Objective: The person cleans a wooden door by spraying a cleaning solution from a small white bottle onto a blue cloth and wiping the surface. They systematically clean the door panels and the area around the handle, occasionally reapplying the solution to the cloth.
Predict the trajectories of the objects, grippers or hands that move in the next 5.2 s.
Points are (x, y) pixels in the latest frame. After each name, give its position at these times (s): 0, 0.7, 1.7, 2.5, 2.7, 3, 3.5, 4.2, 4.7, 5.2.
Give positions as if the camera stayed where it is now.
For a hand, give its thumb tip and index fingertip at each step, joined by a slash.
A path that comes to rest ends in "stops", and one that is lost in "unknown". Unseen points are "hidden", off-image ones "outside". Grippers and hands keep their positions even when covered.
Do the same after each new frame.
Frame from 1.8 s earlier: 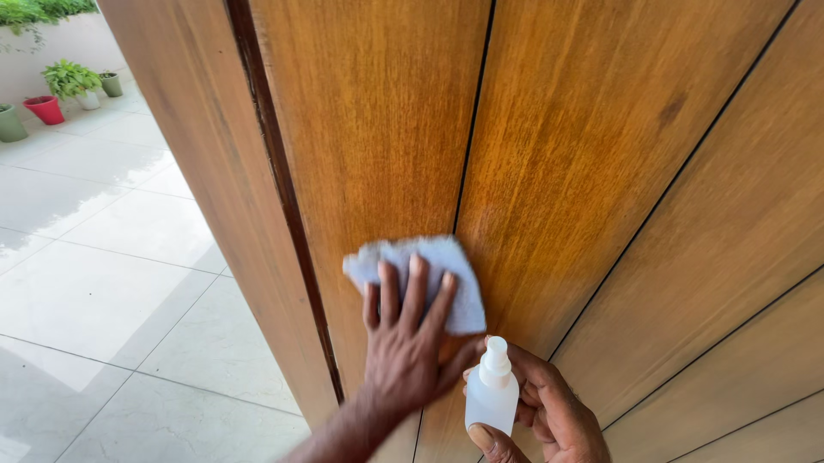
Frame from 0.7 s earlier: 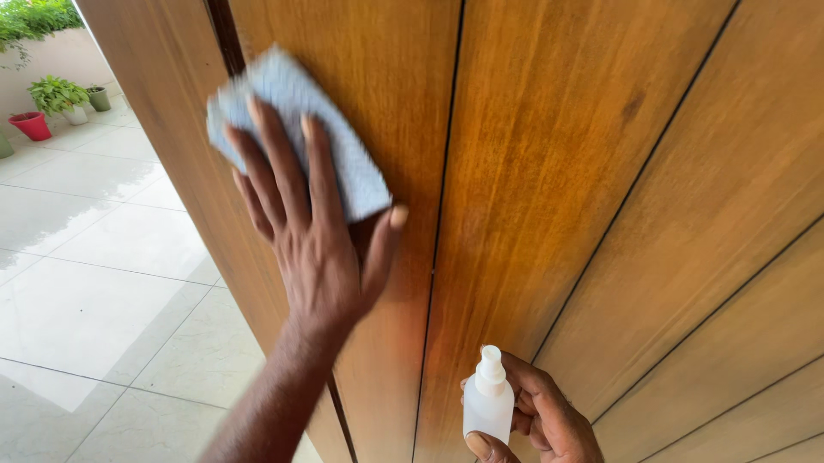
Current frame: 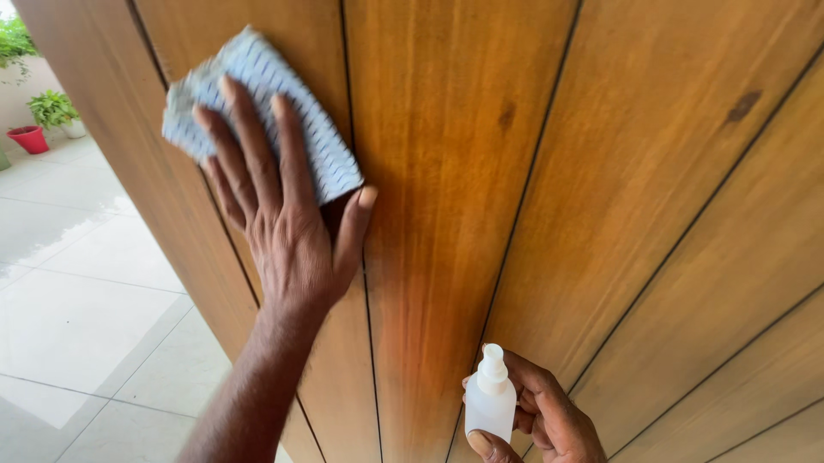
blue patterned cloth: (260, 122) (334, 158) (400, 254) (457, 235) (522, 254) (381, 78) (585, 280) (567, 302) (523, 168) (634, 219)
small white spray bottle: (491, 399) (503, 402) (534, 407) (577, 403) (592, 402) (604, 401) (648, 405) (670, 405) (698, 417) (724, 425)
left hand: (373, 189)/(282, 104) (427, 238)/(363, 159) (486, 314)/(417, 239) (544, 315)/(482, 227) (580, 342)/(566, 249) (497, 166)/(402, 72) (637, 371)/(634, 280) (634, 377)/(607, 295) (613, 232)/(546, 151) (699, 317)/(691, 220)
right hand: (479, 432)/(497, 354) (493, 438)/(509, 360) (523, 443)/(541, 359) (557, 432)/(586, 361) (577, 436)/(598, 353) (590, 433)/(607, 353) (637, 439)/(653, 360) (666, 437)/(670, 357) (689, 448)/(688, 368) (719, 460)/(715, 375)

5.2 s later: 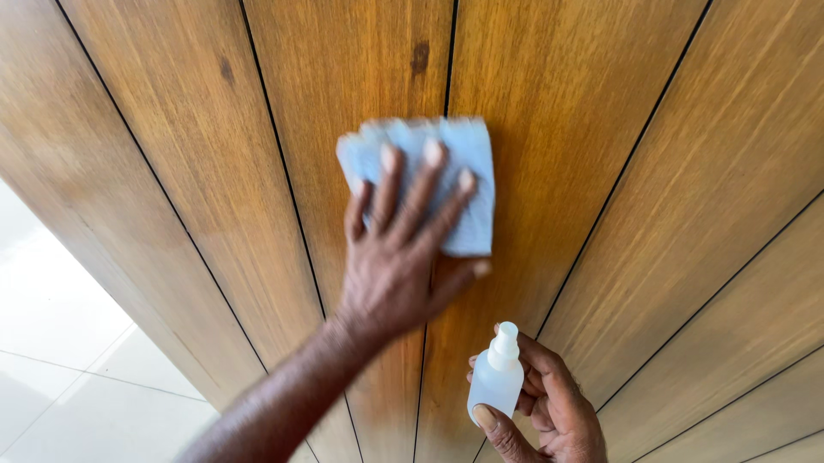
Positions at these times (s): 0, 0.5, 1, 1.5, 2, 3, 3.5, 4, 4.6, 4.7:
blue patterned cloth: (420, 180) (441, 251) (368, 126) (483, 201) (406, 243) (495, 268) (415, 230) (527, 180) (592, 252) (573, 167)
small white spray bottle: (497, 376) (514, 382) (521, 388) (515, 382) (502, 377) (501, 391) (601, 396) (618, 396) stops
left hand: (488, 275)/(465, 181) (509, 332)/(486, 246) (466, 209)/(397, 119) (534, 301)/(527, 205) (476, 327)/(440, 237) (520, 356)/(533, 273) (508, 274)/(435, 214) (606, 273)/(569, 179) (645, 344)/(643, 250) (640, 278)/(615, 178)
right hand: (479, 406)/(507, 331) (497, 414)/(523, 338) (505, 418)/(530, 343) (498, 412)/(527, 340) (481, 405)/(517, 338) (481, 423)/(513, 349) (591, 431)/(603, 354) (609, 430)/(618, 349) stops

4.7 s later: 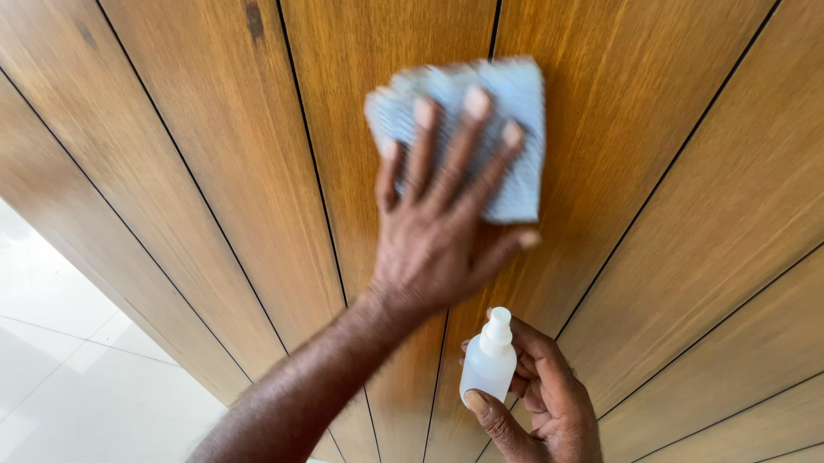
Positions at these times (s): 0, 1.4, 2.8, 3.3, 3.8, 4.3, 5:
blue patterned cloth: (460, 136) (473, 245) (477, 264) (468, 118) (595, 209) (499, 248) (460, 224)
small white spray bottle: (489, 361) (511, 365) (589, 408) (604, 412) (606, 407) (587, 401) (557, 413)
left hand: (527, 250)/(498, 148) (530, 323)/(510, 240) (558, 318)/(503, 249) (566, 194)/(497, 101) (654, 311)/(655, 208) (583, 323)/(534, 237) (548, 305)/(488, 216)
right hand: (473, 390)/(501, 316) (495, 396)/(522, 321) (580, 442)/(594, 356) (594, 447)/(606, 359) (597, 443)/(613, 359) (569, 428)/(599, 350) (532, 439)/(569, 362)

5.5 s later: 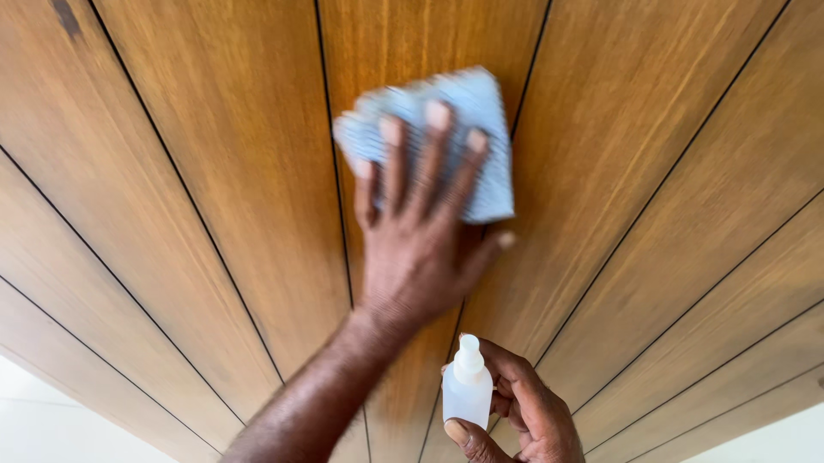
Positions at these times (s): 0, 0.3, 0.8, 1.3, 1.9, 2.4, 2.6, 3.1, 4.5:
blue patterned cloth: (427, 144) (410, 223) (481, 106) (528, 254) (449, 224) (478, 85) (438, 147) (547, 185) (588, 259)
small white spray bottle: (466, 387) (542, 382) (573, 380) (563, 374) (565, 371) (566, 377) (573, 374) (582, 371) (641, 379)
left hand: (509, 242)/(476, 147) (506, 268)/(425, 209) (569, 202)/(522, 109) (601, 322)/(571, 240) (535, 273)/(473, 210) (566, 184)/(512, 85) (531, 206)/(451, 131) (607, 271)/(606, 182) (660, 325)/(626, 247)
right hand: (451, 419)/(475, 342) (533, 412)/(543, 337) (566, 411)/(568, 336) (551, 405)/(563, 330) (556, 402)/(562, 324) (557, 410)/(565, 334) (562, 405)/(570, 327) (573, 401)/(580, 323) (638, 409)/(638, 335)

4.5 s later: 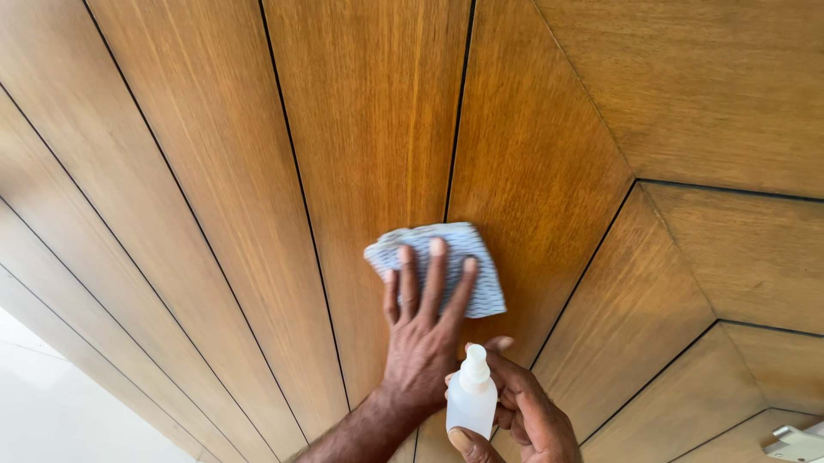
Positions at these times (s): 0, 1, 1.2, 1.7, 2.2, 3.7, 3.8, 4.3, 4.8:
blue patterned cloth: (438, 268) (515, 204) (388, 104) (539, 277) (396, 217) (392, 178) (424, 230) (545, 147) (608, 279)
small white spray bottle: (471, 397) (513, 408) (516, 411) (526, 415) (517, 411) (519, 419) (540, 419) (610, 430) (618, 426)
left hand: (511, 345)/(467, 258) (569, 304)/(565, 209) (488, 192)/(421, 97) (583, 372)/(579, 280) (486, 280)/(416, 201) (488, 252)/(418, 168) (516, 294)/(446, 217) (633, 248)/(586, 152) (683, 368)/(661, 274)
right hand: (457, 427)/(483, 352) (497, 442)/(519, 360) (505, 444)/(525, 368) (514, 451)/(536, 372) (500, 445)/(529, 370) (502, 450)/(531, 377) (524, 448)/(552, 374) outside/(613, 383) outside/(622, 383)

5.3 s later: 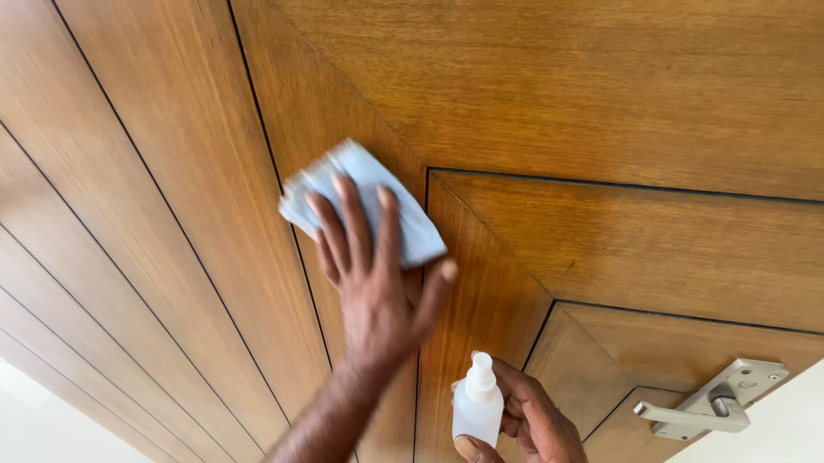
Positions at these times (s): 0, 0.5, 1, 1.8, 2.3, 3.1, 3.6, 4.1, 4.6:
blue patterned cloth: (360, 206) (425, 130) (462, 280) (463, 271) (371, 189) (442, 192) (550, 178) (568, 279) (476, 179)
small white spray bottle: (478, 404) (485, 404) (486, 405) (494, 411) (517, 410) (550, 421) (563, 429) (575, 429) (575, 428)
left hand: (456, 263)/(380, 190) (513, 232)/(469, 127) (536, 361)/(501, 272) (537, 351)/(504, 264) (473, 241)/(392, 169) (536, 252)/(465, 179) (624, 279)/(605, 180) (647, 367)/(619, 271) (565, 239)/(499, 164)
right hand: (470, 433)/(488, 363) (476, 435)/(496, 366) (472, 441)/(496, 366) (544, 399)/(500, 367) (532, 425)/(525, 372) (545, 451)/(557, 384) (547, 460)/(566, 383) outside/(582, 387) (566, 456)/(580, 388)

